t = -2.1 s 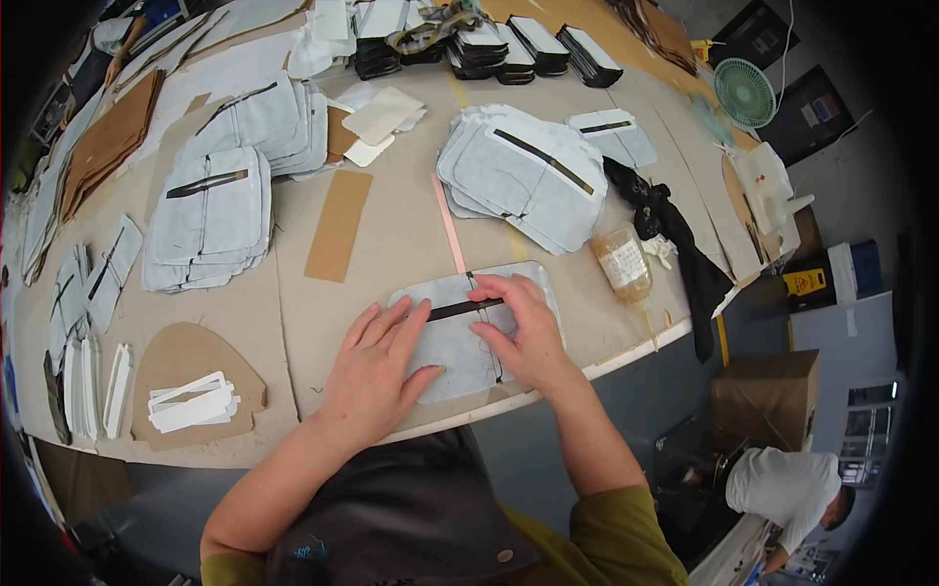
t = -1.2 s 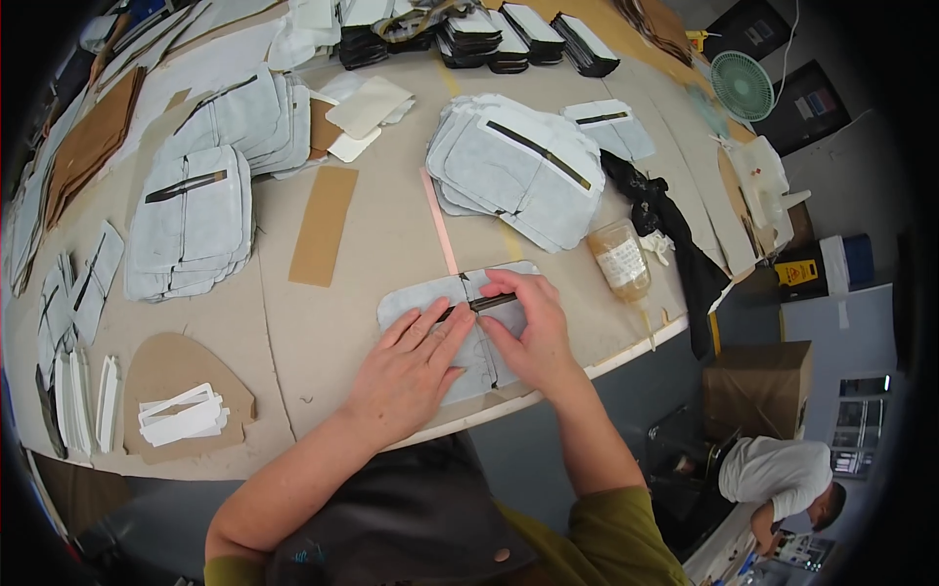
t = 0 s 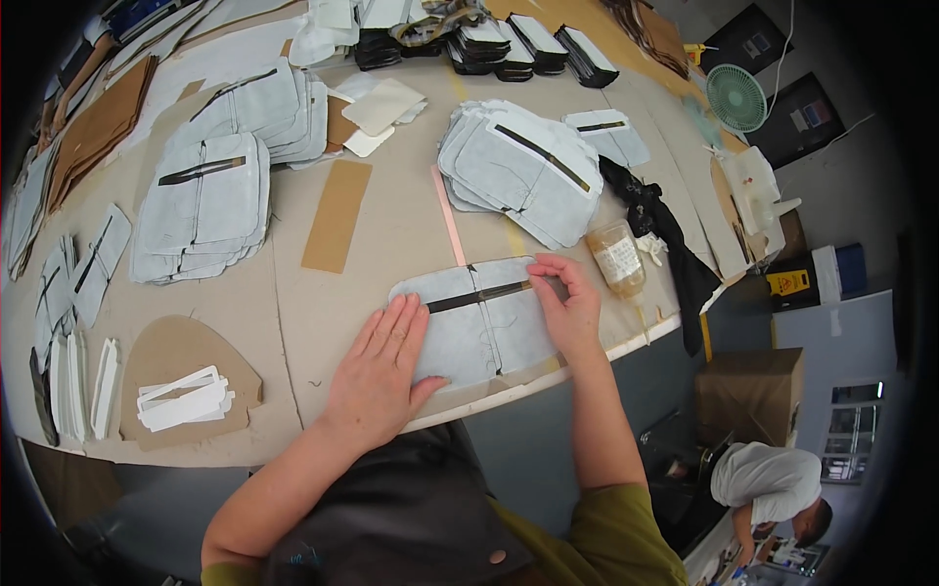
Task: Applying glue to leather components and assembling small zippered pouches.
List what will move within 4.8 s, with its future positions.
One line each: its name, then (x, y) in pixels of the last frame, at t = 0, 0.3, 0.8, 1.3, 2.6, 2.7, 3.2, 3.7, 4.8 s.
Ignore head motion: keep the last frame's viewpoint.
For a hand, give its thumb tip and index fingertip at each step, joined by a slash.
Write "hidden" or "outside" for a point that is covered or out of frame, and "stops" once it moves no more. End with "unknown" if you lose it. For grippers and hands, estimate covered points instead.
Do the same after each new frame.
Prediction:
amber glue squeeze bottle: (616, 258) (616, 258) (622, 246) (643, 94) (79, 346) (82, 343) (85, 342) (98, 335) (172, 268)
left hand: (434, 381)/(418, 310) (424, 388)/(436, 336) (326, 437)/(328, 426) (178, 433)/(167, 424) (203, 435)/(183, 415) (204, 435)/(183, 414) (202, 437)/(181, 417) (200, 441)/(182, 419) (195, 443)/(176, 424)
right hand: (532, 282)/(536, 262) (527, 316)/(529, 289) (616, 261)/(632, 225) (633, 143)/(612, 83) (90, 363)/(89, 316) (94, 360)/(92, 312) (98, 357)/(96, 314) (113, 354)/(111, 309) (179, 279)/(189, 238)

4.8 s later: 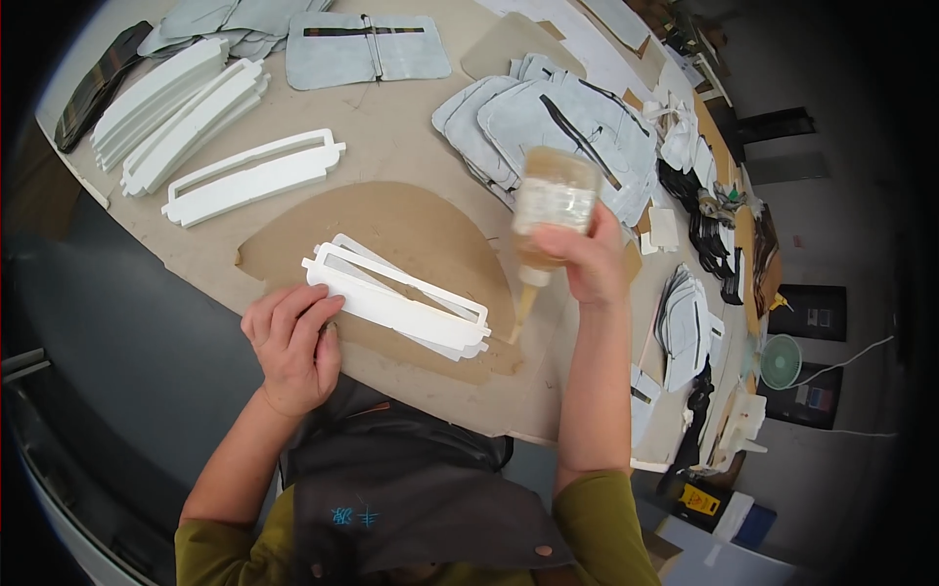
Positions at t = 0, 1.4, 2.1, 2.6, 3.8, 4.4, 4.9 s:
amber glue squeeze bottle: (555, 209) (458, 135) (460, 136) (491, 156) (601, 267) (431, 161) (437, 170)
left hand: (327, 332)/(338, 302) (353, 336)/(362, 305) (348, 337)/(355, 301) (343, 337)/(350, 304) (326, 328)/(340, 299) (346, 331)/(331, 280) (349, 332)/(333, 277)
right hand: (559, 229)/(549, 187) (392, 174)/(429, 128) (401, 178)/(432, 129) (437, 195)/(468, 143) (612, 262)/(589, 235) (371, 207)/(411, 146) (380, 210)/(416, 153)

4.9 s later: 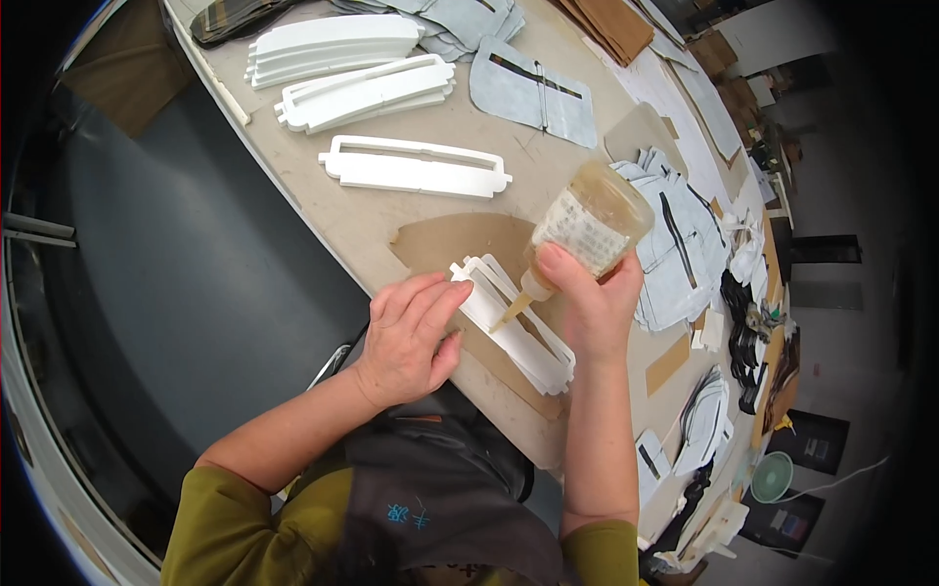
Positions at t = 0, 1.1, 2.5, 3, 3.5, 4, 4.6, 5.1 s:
amber glue squeeze bottle: (588, 229) (621, 284) (678, 496) stops
left hand: (449, 338)/(464, 285) (433, 330)/(453, 285) (517, 358)/(520, 357) (524, 363)/(524, 359) (519, 376)/(529, 366) (512, 369)/(530, 360) (515, 363)/(526, 357) (534, 329)/(549, 327)
right hand: (543, 245)/(574, 208) (585, 304)/(603, 264) (681, 472)/(700, 462) (511, 417)/(524, 399) (512, 410)/(529, 390) (513, 411)/(532, 390) (510, 410)/(534, 382) (505, 407)/(532, 374)

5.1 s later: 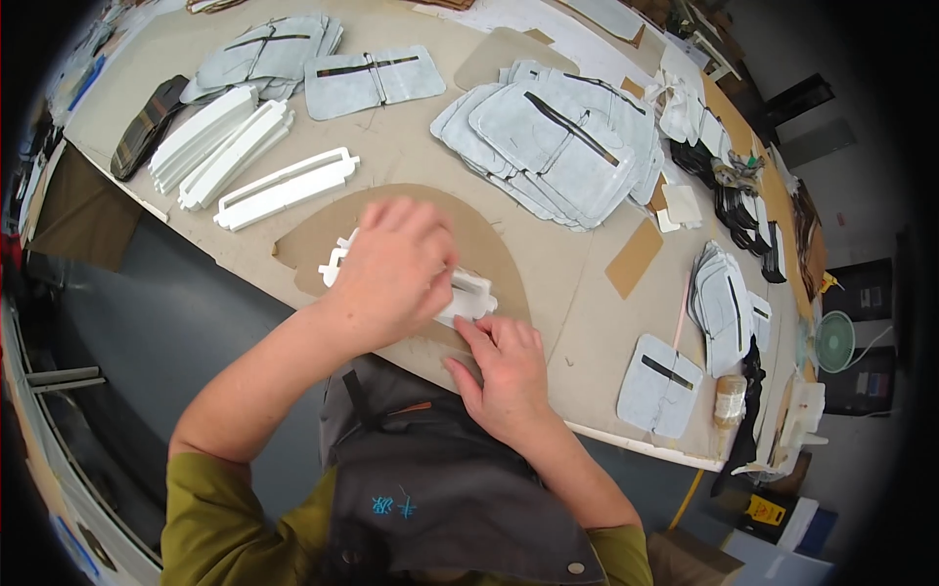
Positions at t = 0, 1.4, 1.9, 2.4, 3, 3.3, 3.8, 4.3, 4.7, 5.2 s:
white slotted reinforcement strip: (405, 284) (659, 367) (678, 373) (666, 369) (643, 364) (642, 362) (646, 366) (646, 366) (635, 366) (647, 366)
left hand: (432, 277)/(440, 269) (650, 359)/(656, 349) (640, 331)/(633, 319) (640, 351)/(630, 347) (620, 344)/(605, 341) (615, 342)/(601, 335) (616, 343)/(605, 339) (614, 344)/(606, 340) (606, 324)/(611, 313) (619, 363)/(646, 353)
right hand: (453, 365)/(461, 323) (653, 381)/(671, 368) (720, 394)/(720, 382) (705, 379)/(705, 369) (672, 370)/(675, 370) stops

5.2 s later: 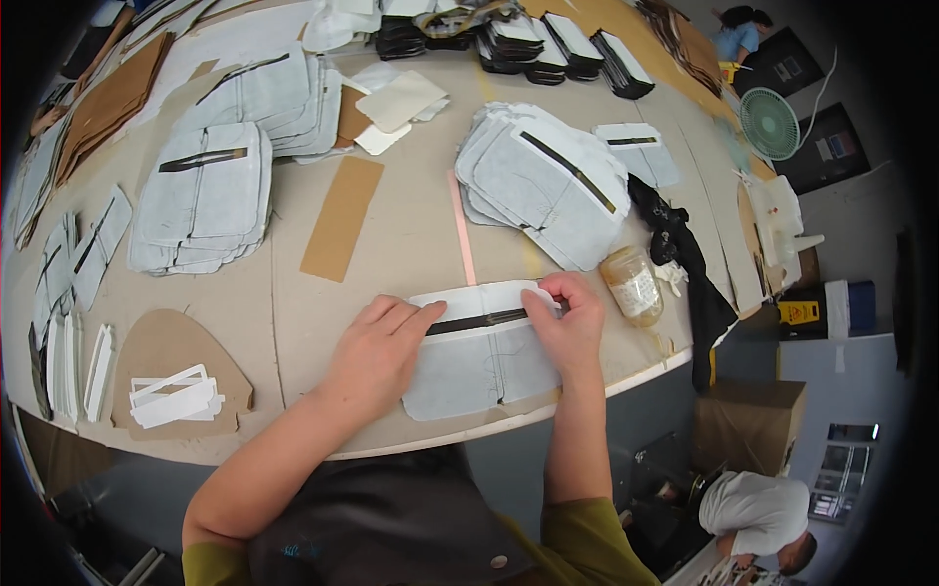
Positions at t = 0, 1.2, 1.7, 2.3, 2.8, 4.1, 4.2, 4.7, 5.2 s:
left hand: (416, 339)/(441, 310) (497, 333)/(512, 307) (493, 336)/(509, 308) (487, 334)/(506, 305) (485, 332)/(503, 304) (409, 349)/(423, 316) (385, 347)/(401, 318) (404, 357)/(421, 319) (401, 357)/(422, 327)
right hand: (530, 293)/(540, 293) (552, 294)/(558, 292) (547, 295)/(554, 294) (559, 293)/(578, 277) (546, 309)/(555, 296) (558, 328)/(564, 308) stops

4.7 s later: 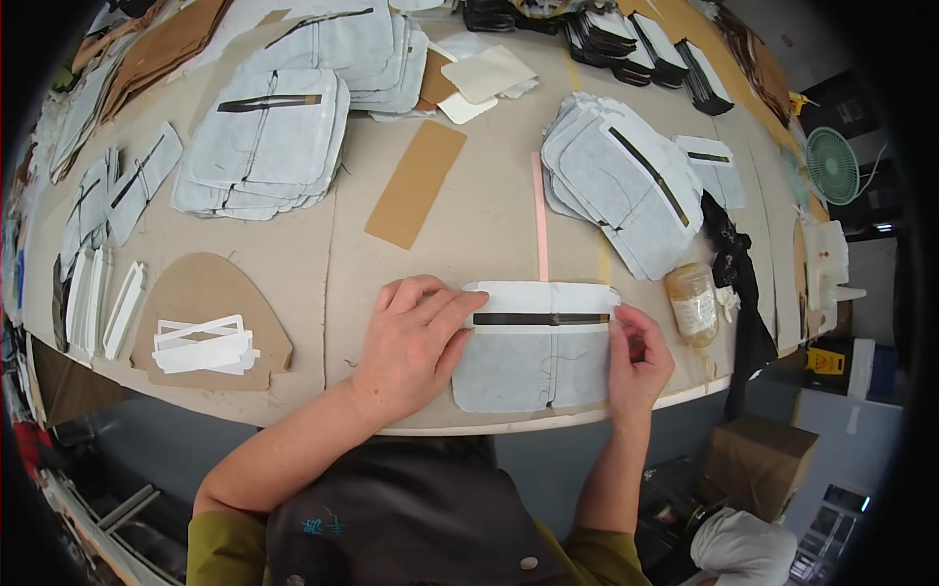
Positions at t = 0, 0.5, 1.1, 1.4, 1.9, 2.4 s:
left hand: (457, 337)/(483, 300) (453, 336)/(483, 309) (448, 336)/(479, 310) (458, 349)/(497, 325) (528, 379)/(542, 327) (535, 390)/(549, 328)
right hand: (613, 328)/(621, 310) (613, 328)/(621, 310) (559, 332)/(569, 314) (558, 332)/(569, 312) (565, 308)/(571, 297) (561, 297)/(569, 289)

